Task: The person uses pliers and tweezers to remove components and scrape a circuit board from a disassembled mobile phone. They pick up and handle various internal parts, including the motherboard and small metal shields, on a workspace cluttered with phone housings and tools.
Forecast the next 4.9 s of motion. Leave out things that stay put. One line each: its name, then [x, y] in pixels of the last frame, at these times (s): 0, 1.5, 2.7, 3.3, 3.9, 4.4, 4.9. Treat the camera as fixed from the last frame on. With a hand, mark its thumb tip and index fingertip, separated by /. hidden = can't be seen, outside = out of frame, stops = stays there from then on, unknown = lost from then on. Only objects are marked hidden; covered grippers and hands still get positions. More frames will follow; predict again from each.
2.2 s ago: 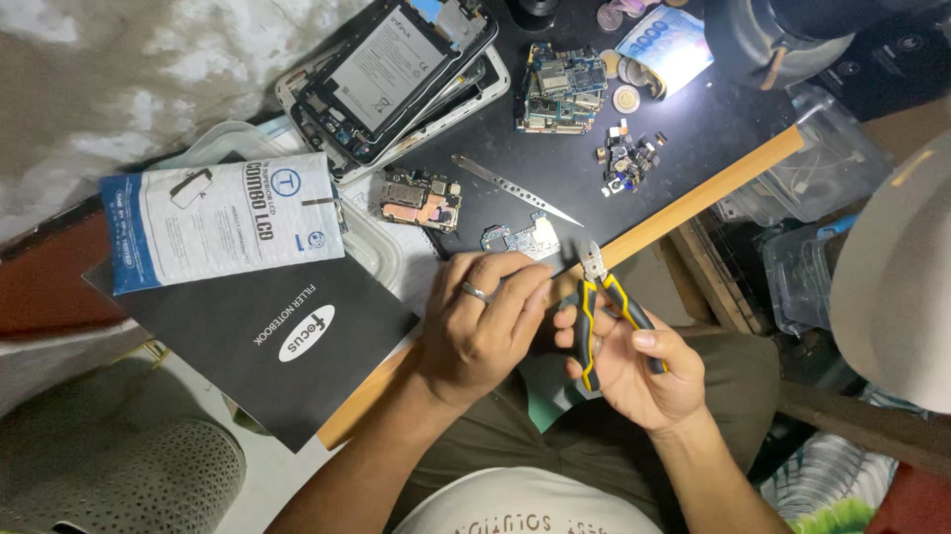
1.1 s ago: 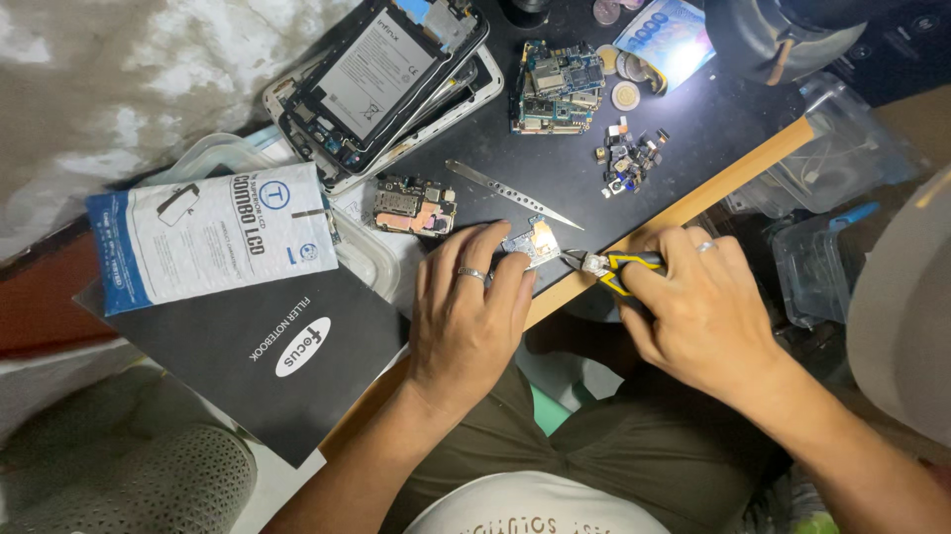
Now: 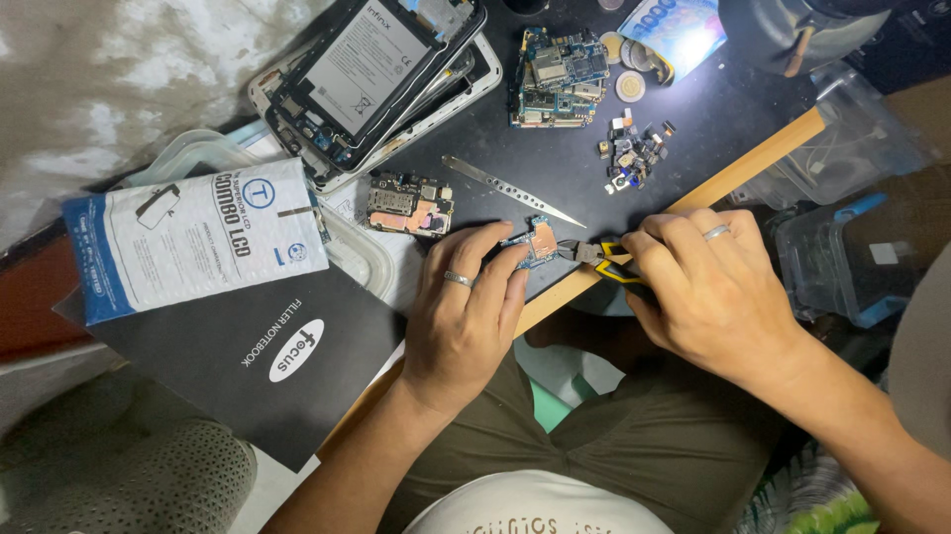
yellow and black cutting pliers: [609, 258] [604, 255] [603, 288] [592, 298] [616, 297] [614, 295] [642, 299]
small blue phone circuit board: [530, 245] [525, 246] [519, 255] [508, 254] [516, 261] stops
small copper foil shield piece: [544, 239] [540, 238] [546, 255] [537, 257] [544, 267] stops
left hand: [524, 273]/[519, 243] [522, 273]/[526, 248] [523, 268]/[477, 210] [504, 254]/[522, 240] [510, 258]/[536, 254] [515, 256]/[537, 250] [541, 285]/[540, 242]
right hand: [638, 292]/[632, 235] [628, 284]/[630, 246] [612, 317]/[637, 284] [585, 316]/[613, 291] [608, 312]/[652, 293] [631, 325]/[651, 302] [619, 326]/[630, 321]

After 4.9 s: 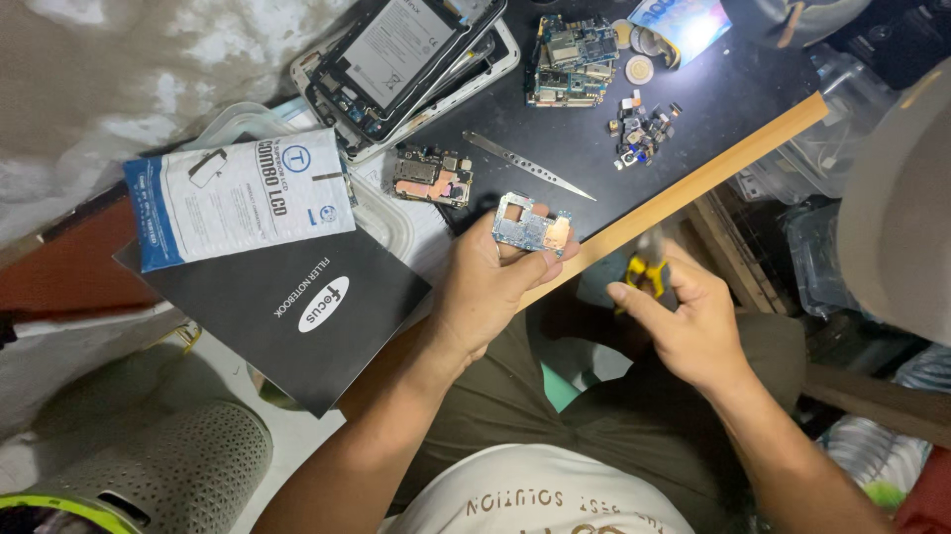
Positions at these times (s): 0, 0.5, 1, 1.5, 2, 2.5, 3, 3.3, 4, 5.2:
yellow and black cutting pliers: [645, 271] [642, 285] [611, 271] [608, 265] [604, 264] [605, 268] [605, 275] [601, 273] [596, 275] [585, 285]
left hand: [548, 252]/[548, 214] [547, 253]/[546, 217] [545, 249]/[545, 220] [541, 248]/[548, 219] [541, 249]/[552, 223] [535, 239]/[558, 233] [527, 238]/[548, 240] [528, 236]/[547, 242] [523, 237]/[545, 236] [522, 234]/[545, 219]
right hand: [622, 297]/[633, 292] [647, 308]/[613, 271] [611, 304]/[627, 272] [626, 299]/[621, 236] [626, 274]/[613, 238] [620, 298]/[615, 244] [601, 293]/[612, 258] [594, 296]/[604, 258] [586, 298]/[613, 263] [581, 301]/[611, 304]

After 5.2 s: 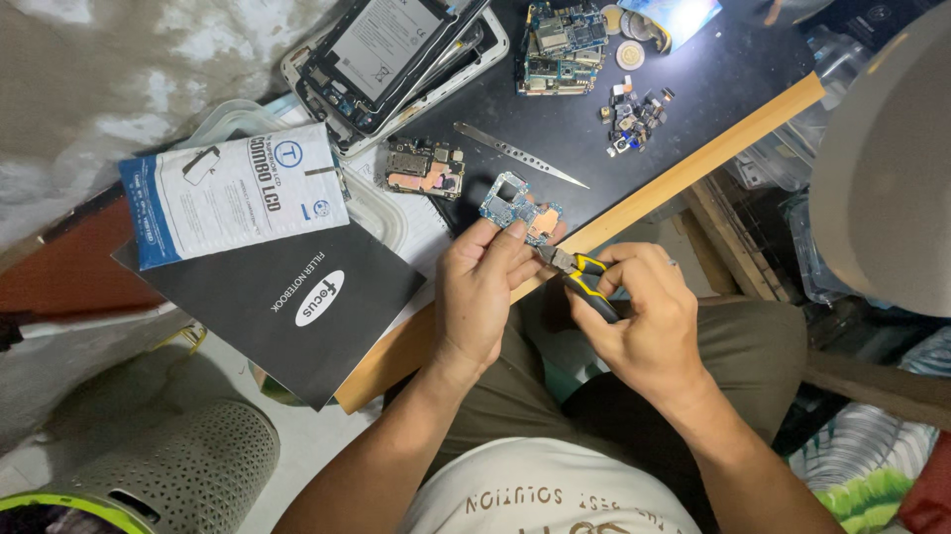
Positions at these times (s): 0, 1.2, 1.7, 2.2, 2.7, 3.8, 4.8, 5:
yellow and black cutting pliers: [581, 274] [574, 279] [577, 267] [575, 266] [574, 267] [578, 275] [598, 275] [606, 270]
left hand: [516, 225]/[539, 209] [516, 226]/[539, 208] [516, 225]/[539, 207] [515, 226]/[538, 210] [515, 228]/[539, 216] [521, 229]/[545, 224] [519, 226]/[540, 225] [521, 227]/[518, 213]
right hand: [577, 291]/[606, 293] [562, 303]/[586, 291] [566, 292]/[593, 252] [569, 292]/[594, 254] [565, 289]/[593, 256] [565, 297]/[589, 273] [584, 295]/[621, 290] [596, 297]/[631, 289]

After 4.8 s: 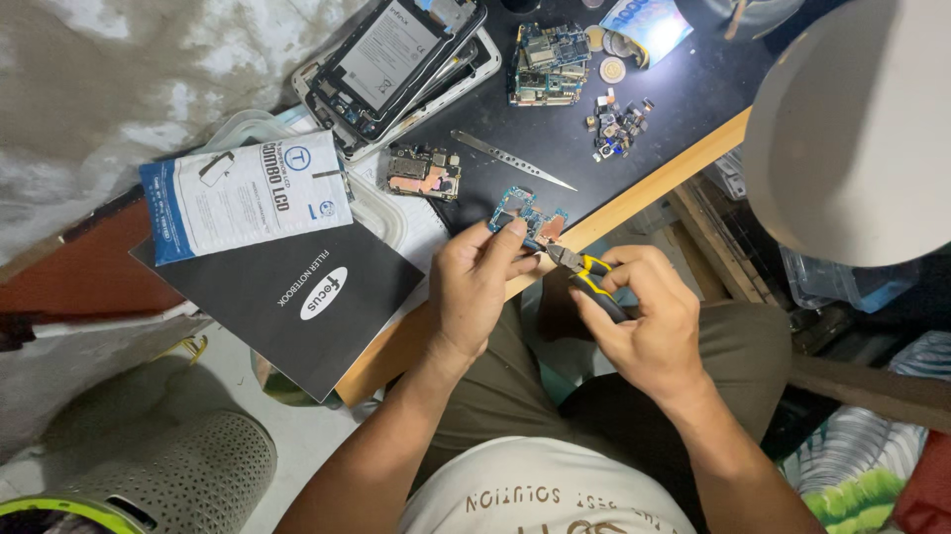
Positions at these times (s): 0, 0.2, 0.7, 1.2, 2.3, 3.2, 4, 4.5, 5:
yellow and black cutting pliers: [588, 273] [597, 268] [602, 278] [612, 281] [593, 274] [595, 264] [596, 271] [596, 279] [585, 282]
small blue phone circuit board: [528, 220] [527, 225] [526, 228] [527, 231] [529, 238] [533, 238] stops
small copper foil shield piece: [551, 227] [555, 222] [544, 214] [541, 211] [539, 219] [548, 223] [546, 225] [550, 231] [551, 231]
left hand: [514, 227]/[534, 227] [516, 229]/[514, 216] [521, 241]/[504, 222] [520, 239]/[506, 229] [525, 243]/[520, 234] [532, 245]/[529, 233] [532, 244]/[538, 226] stops
right hand: [576, 292]/[610, 286] [588, 295]/[620, 286] [591, 296]/[613, 303] [593, 299]/[598, 294] [579, 300]/[603, 283] [584, 297]/[613, 280] [594, 296]/[611, 253] [586, 302]/[604, 273] [583, 304]/[586, 286]

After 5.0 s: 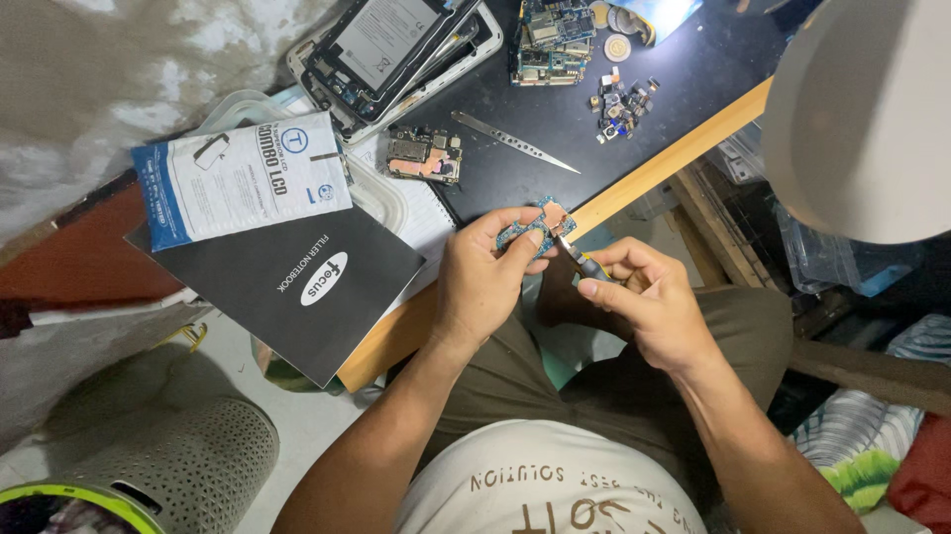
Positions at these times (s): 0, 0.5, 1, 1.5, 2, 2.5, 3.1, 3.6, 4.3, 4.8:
yellow and black cutting pliers: [588, 267] [578, 278] [588, 279] [607, 268] [597, 251] [593, 245] [593, 254] [599, 257] [637, 226] [624, 228]
small copper foil shield piece: [554, 215] [552, 215] [546, 209] [549, 214] [552, 214] [556, 213] [555, 218] [560, 221] [610, 177] [597, 178]
right hand: [586, 289]/[589, 271] [590, 282]/[582, 280] [602, 281]/[570, 278] [599, 303]/[628, 293] [609, 287]/[616, 252] [609, 268]/[604, 219] [595, 277]/[603, 230] [593, 283]/[610, 239] [652, 236]/[638, 229] [645, 232]/[612, 220]

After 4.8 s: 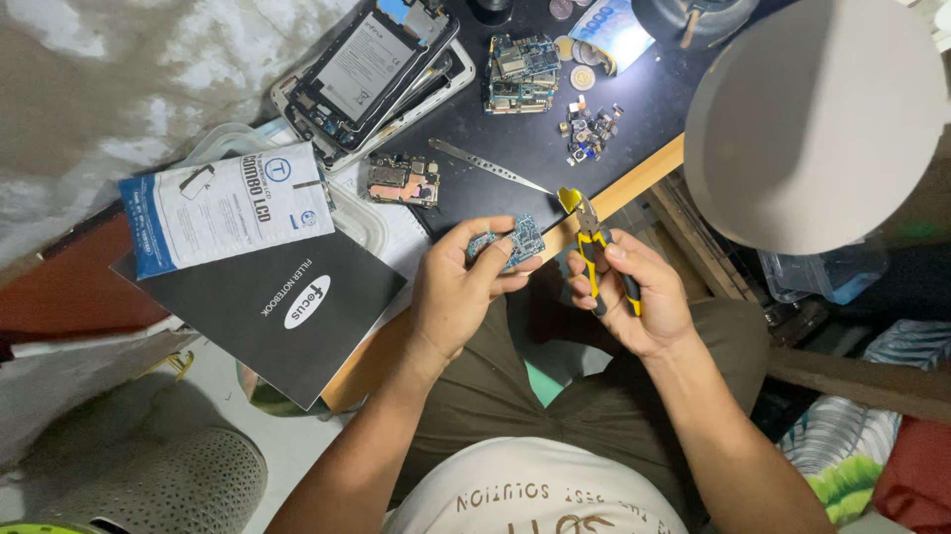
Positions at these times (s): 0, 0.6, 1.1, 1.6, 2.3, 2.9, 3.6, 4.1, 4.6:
yellow and black cutting pliers: [596, 245] [592, 255] [550, 283] [528, 307] [540, 327] [565, 337] [595, 324] outside outside
small blue phone circuit board: [510, 243] [510, 201] [494, 204] stops
small copper foil shield piece: [569, 199] [568, 208] [516, 246] [494, 274] [494, 293] [161, 340] hidden hidden hidden
left hand: [507, 243]/[514, 226] [506, 208]/[500, 191] [515, 267]/[510, 232] [484, 283]/[486, 260] [487, 301]/[487, 278] [171, 350]/[161, 342] [304, 356]/[303, 349] [250, 338]/[233, 317] [425, 365]/[417, 339]
right hand: [615, 248]/[585, 238] [613, 256]/[581, 248] [577, 282]/[533, 277] [550, 304]/[521, 314] [523, 350]/[510, 345] [578, 354]/[539, 339] [622, 322]/[612, 358] outside outside

